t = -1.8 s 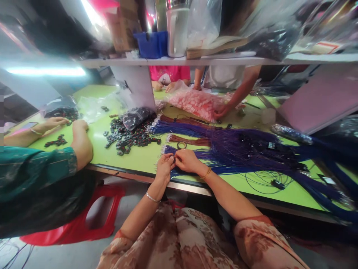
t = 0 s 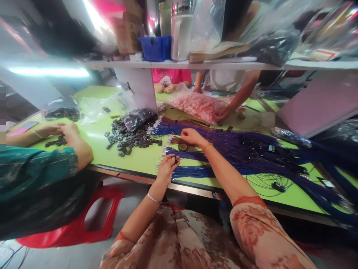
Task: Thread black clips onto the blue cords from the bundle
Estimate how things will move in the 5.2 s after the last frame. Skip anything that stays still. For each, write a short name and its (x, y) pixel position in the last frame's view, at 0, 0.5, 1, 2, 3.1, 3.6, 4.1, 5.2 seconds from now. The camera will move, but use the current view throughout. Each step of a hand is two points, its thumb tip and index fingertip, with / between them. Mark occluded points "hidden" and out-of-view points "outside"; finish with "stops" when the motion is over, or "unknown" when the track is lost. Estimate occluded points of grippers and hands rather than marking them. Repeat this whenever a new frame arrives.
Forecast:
small black plastic clip: (176, 160) (176, 160) (176, 160) (178, 158) (186, 146) (197, 124) hidden hidden
right hand: (183, 137)/(183, 139) (184, 137)/(185, 136) (178, 139)/(177, 140) (181, 156)/(183, 158) (193, 141)/(189, 137) (196, 126)/(195, 125) (249, 140)/(259, 135) (217, 145)/(228, 146)

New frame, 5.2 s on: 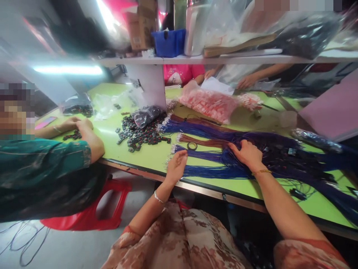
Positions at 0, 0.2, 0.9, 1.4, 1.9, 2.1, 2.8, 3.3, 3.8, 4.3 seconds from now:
small black plastic clip: hidden hidden hidden hidden (168, 158) (171, 158) (175, 159) (173, 159) (174, 159) (176, 159)
left hand: (185, 157)/(184, 152) (159, 149)/(160, 144) (144, 154)/(146, 153) unknown
right hand: (229, 144)/(240, 146) (229, 145)/(241, 144) (194, 165)/(193, 167) (193, 162)/(192, 163) (176, 158)/(176, 160) (177, 159)/(178, 161) (180, 158)/(181, 161) (180, 159)/(181, 162) stops

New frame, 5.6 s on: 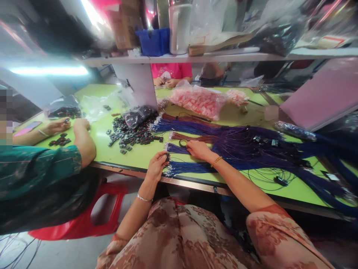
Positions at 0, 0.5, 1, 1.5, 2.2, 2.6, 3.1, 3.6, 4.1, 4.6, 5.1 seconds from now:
small black plastic clip: (168, 157) (169, 158) (172, 155) (173, 156) (175, 157) stops
left hand: (167, 156)/(167, 152) (169, 156)/(168, 152) (171, 154)/(170, 151) (172, 155)/(171, 151) (175, 155)/(172, 152) (174, 154)/(171, 152) (175, 155)/(172, 153) stops
right hand: (189, 148)/(188, 149) (185, 147)/(186, 149) (177, 154)/(178, 156) (178, 158)/(180, 159) (178, 156)/(180, 159) (178, 154)/(180, 159) (178, 157)/(178, 159) (187, 138)/(186, 140) (192, 138)/(192, 138) (192, 136)/(191, 135) (179, 145)/(180, 146)

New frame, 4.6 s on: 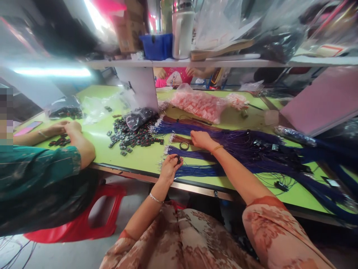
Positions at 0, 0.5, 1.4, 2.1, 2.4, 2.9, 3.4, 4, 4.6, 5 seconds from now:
small black plastic clip: (179, 160) (178, 159) (179, 159) (180, 160) (218, 126) hidden hidden hidden hidden hidden
small black plastic clip: hidden hidden hidden hidden hidden hidden hidden (149, 153) (158, 160) (162, 160)
left hand: (178, 157)/(176, 156) (177, 157)/(175, 156) (179, 158)/(177, 156) (179, 157)/(176, 156) (176, 154)/(176, 154) (165, 153)/(164, 150) (140, 155)/(142, 149) (152, 156)/(150, 147) (157, 158)/(157, 151) (161, 158)/(161, 154)
right hand: (193, 139)/(192, 138) (180, 148)/(180, 149) (182, 159)/(182, 161) (181, 160)/(180, 160) (224, 136)/(224, 131) (249, 144)/(256, 142) (184, 164)/(183, 166) (177, 161)/(177, 163) (164, 159)/(166, 161) (168, 161)/(171, 163)

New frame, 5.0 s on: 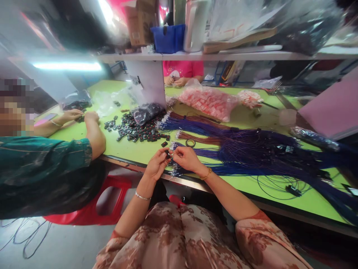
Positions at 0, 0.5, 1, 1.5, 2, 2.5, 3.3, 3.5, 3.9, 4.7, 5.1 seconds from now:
small black plastic clip: (168, 155) (169, 155) (172, 156) (173, 157) (171, 156) (176, 155) (176, 156) (176, 156) (178, 156) (182, 156) (182, 155)
left hand: (167, 153)/(168, 149) (169, 155)/(168, 150) (173, 156)/(170, 153) (173, 155)/(172, 152) (171, 155)/(170, 153) (176, 154)/(174, 151) (175, 154)/(175, 151) (175, 155)/(175, 151) (178, 156)/(176, 153) (181, 154)/(179, 152) (182, 153)/(180, 152)
right hand: (174, 156)/(177, 159) (174, 157)/(177, 160) (175, 159)/(176, 163) (195, 149)/(195, 150) (194, 147)/(194, 147) (179, 149)/(179, 151) (179, 155)/(184, 162) (179, 156)/(185, 162) (180, 157)/(184, 162) (187, 150)/(187, 153) (201, 138)/(200, 139)

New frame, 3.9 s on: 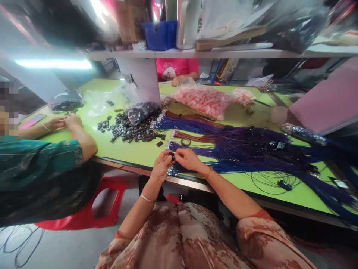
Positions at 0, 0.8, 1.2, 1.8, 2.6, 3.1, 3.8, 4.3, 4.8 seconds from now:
small black plastic clip: (173, 156) (177, 156) (177, 155) (177, 155) (178, 156) (180, 154) (181, 154) (183, 155) (274, 122)
left hand: (173, 156)/(171, 152) (176, 153)/(174, 152) (177, 153)/(175, 152) (177, 153)/(175, 152) (177, 154)/(175, 152) (177, 153)/(176, 151) (183, 154)/(180, 152) stops
right hand: (175, 156)/(179, 161) (182, 149)/(183, 153) (196, 136)/(196, 138) (195, 136)/(195, 137) (183, 132)/(182, 134) (184, 151)/(186, 154) (184, 153)/(185, 155) (184, 154)/(185, 155) (268, 131)/(279, 122)

